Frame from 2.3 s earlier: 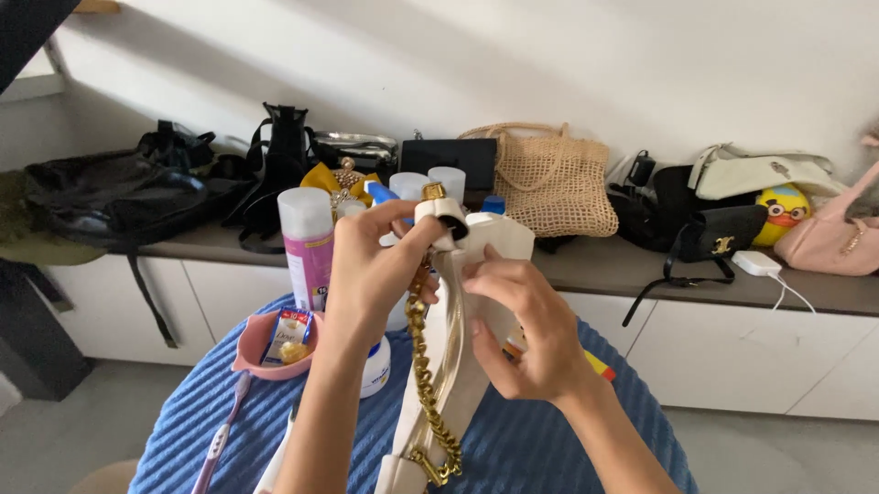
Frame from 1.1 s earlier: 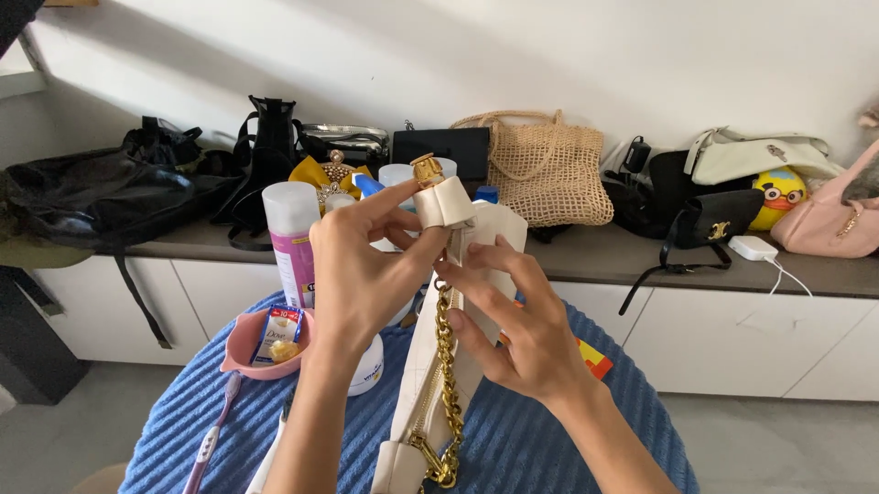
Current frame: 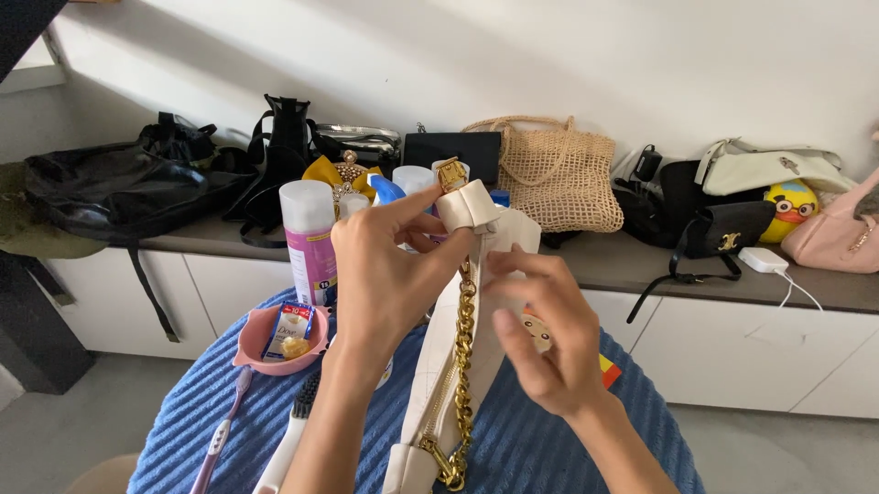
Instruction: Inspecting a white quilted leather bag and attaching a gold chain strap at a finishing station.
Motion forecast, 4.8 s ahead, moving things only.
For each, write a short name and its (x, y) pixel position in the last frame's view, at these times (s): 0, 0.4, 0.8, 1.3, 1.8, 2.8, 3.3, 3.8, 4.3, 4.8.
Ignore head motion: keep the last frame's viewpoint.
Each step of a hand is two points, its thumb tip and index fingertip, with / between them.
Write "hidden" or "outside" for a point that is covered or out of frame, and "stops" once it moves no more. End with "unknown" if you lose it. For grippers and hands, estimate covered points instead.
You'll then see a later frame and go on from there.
left hand: (458, 235)/(434, 249) (478, 247)/(461, 253) (473, 230)/(481, 200) (468, 226)/(470, 187) (457, 243)/(465, 190) (440, 248)/(476, 202) (445, 233)/(467, 203) (433, 248)/(474, 208) (442, 245)/(470, 206) (447, 237)/(462, 206)
right hand: (501, 315)/(483, 295) (479, 285)/(522, 243) (504, 302)/(542, 258) (523, 313)/(550, 266) (498, 309)/(497, 260) (480, 311)/(471, 263) (473, 308)/(468, 258) (464, 330)/(471, 261) (495, 328)/(493, 287) (477, 351)/(484, 285)

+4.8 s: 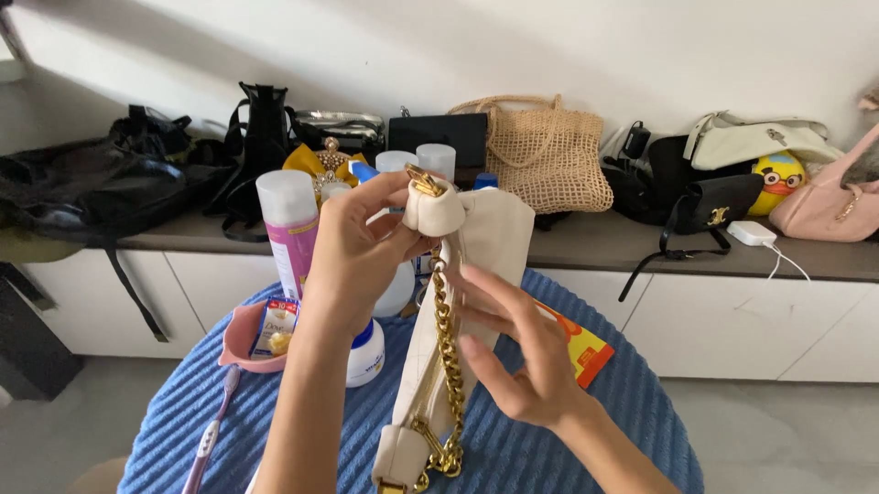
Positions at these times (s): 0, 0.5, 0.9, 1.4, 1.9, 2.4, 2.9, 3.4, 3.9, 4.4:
white quilted leather bag: (460, 302) (459, 300) (465, 298) (454, 311) (444, 324) (435, 316) (426, 321) (437, 309) (428, 310) (429, 316)
gold chain strap: (450, 368) (450, 360) (451, 355) (458, 366) (449, 387) (418, 417) (416, 414) (415, 414) (412, 422) (407, 418)
left hand: (430, 222)/(444, 189) (422, 225)/(444, 203) (427, 217)/(438, 186) (423, 230)/(437, 222) (431, 268)/(440, 254) (394, 333)/(401, 321) (392, 326)/(394, 314) (388, 326)/(392, 317) (384, 327)/(394, 318) (398, 339)/(406, 315)
right hand: (465, 339)/(470, 271) (492, 288)/(488, 244) (496, 282)/(494, 238) (468, 299)/(479, 247) (436, 309)/(486, 248) (414, 356)/(447, 307) (436, 363)/(438, 335) (431, 366)/(418, 343) (421, 382)/(416, 338) (442, 391)/(439, 315)

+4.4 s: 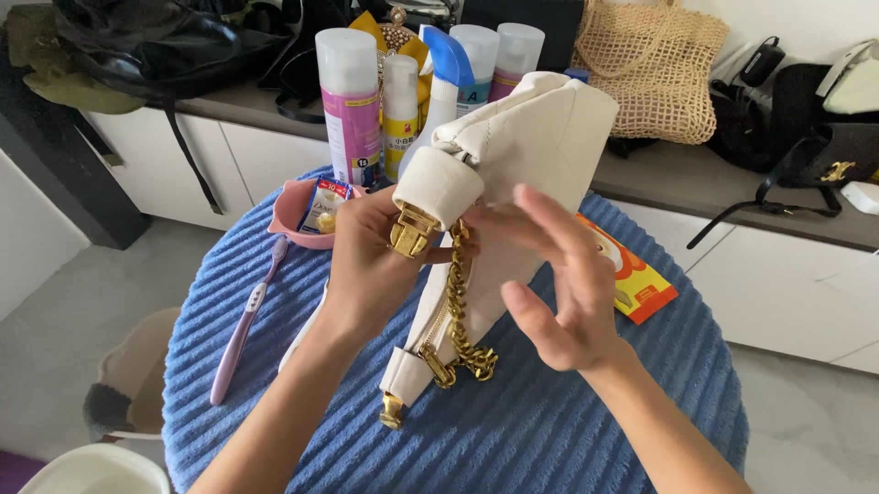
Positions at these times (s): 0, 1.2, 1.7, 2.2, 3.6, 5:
white quilted leather bag: (497, 206) (502, 199) (499, 202) (505, 203) (485, 205) (479, 207)
gold chain strap: (456, 309) (456, 304) (443, 309) (445, 310) (408, 316) (404, 313)
left hand: (457, 226)/(471, 200) (452, 211)/(468, 199) (434, 210)/(444, 193) (456, 220)/(470, 206) (379, 176)/(436, 171) (300, 149)/(445, 170)
right hand: (506, 283)/(521, 195) (512, 289)/(514, 206) (514, 318)/(516, 236) (521, 316)/(520, 216) (440, 384)/(415, 304) (448, 343)/(446, 283)

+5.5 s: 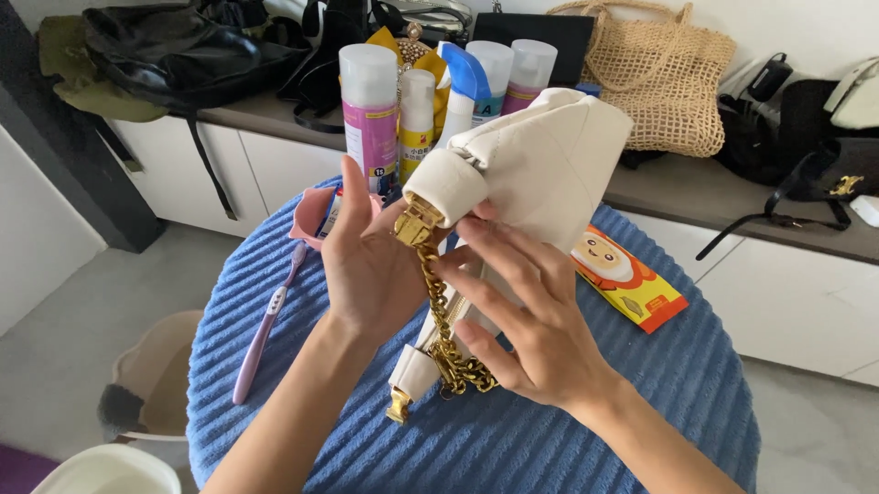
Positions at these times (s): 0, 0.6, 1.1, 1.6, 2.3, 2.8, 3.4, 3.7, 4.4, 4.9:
gold chain strap: (439, 316) (439, 315) (444, 319) (445, 316) (449, 315) (497, 290) (503, 283) (484, 298) (547, 258) (489, 278)
left hand: (345, 164)/(472, 165) (342, 165)/(475, 170) (344, 167)/(483, 170) (342, 166)/(483, 163) (337, 165)/(479, 164) (443, 223)/(475, 168) (465, 216)/(491, 153) (461, 207)/(486, 153) (542, 292)/(541, 213) (493, 234)/(490, 220)
right hand: (456, 318)/(438, 264) (465, 343)/(454, 298) (467, 366)/(451, 295) (481, 362)/(467, 298) (480, 348)/(477, 295) (502, 309)/(615, 293) (504, 303)/(561, 252) (485, 318)/(507, 261) (565, 269)/(663, 218) (552, 296)/(552, 267)

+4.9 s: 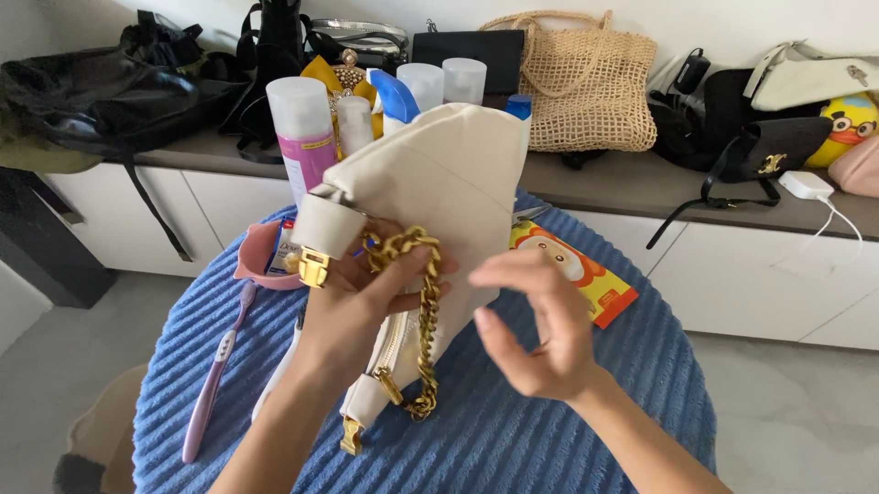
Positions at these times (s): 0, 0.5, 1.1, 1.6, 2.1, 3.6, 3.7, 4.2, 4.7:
white quilted leather bag: (437, 236) (411, 231) (420, 235) (431, 234) (433, 234) (435, 236) stops
gold chain strap: (430, 299) (399, 315) (403, 315) (414, 318) (419, 320) (454, 305) (454, 305) (455, 315) (455, 326)
left hand: (427, 256)/(425, 241) (399, 238)/(395, 233) (392, 237)/(416, 216) (425, 255)/(452, 224) (412, 243)/(436, 201) (452, 266)/(450, 256) (448, 262)/(440, 255) (454, 265)/(454, 272) (448, 259)/(444, 266)
right hand: (483, 313)/(479, 284) (444, 323)/(439, 278) (439, 342)/(432, 296) (416, 340)/(471, 295) (434, 343)/(512, 282) (460, 324)/(508, 274) (457, 323)/(504, 273) (468, 332)/(474, 287) (472, 336)/(457, 299)

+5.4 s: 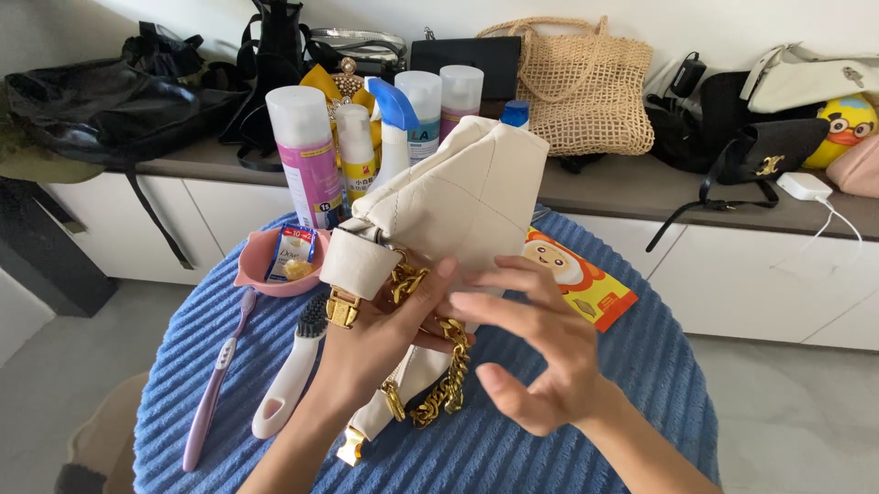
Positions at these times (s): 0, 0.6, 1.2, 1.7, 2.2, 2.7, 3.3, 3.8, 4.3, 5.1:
white quilted leather bag: (442, 247) (444, 246) (442, 246) (442, 245) (444, 247) (439, 248) (421, 245) (466, 247) (452, 243) (430, 242)
gold chain strap: (455, 332) (453, 334) (451, 335) (450, 335) (449, 330) (449, 336) (477, 294) (501, 315) (481, 296) (477, 301)
left hand: (450, 266)/(448, 273) (452, 272)/(448, 273) (454, 270)/(448, 269) (455, 271)/(448, 259) (449, 270)/(441, 248) (449, 266)/(446, 271) (408, 245)/(432, 257) (504, 354)/(492, 308) (463, 296)/(466, 272) (436, 272)/(452, 273)
right hand: (487, 366)/(467, 306) (494, 356)/(476, 309) (509, 357)/(497, 320) (500, 362)/(485, 317) (489, 365)/(473, 321) (531, 361)/(525, 288) (495, 309)/(576, 260) (519, 305)/(598, 245) (507, 321)/(538, 268) (481, 319)/(520, 280)

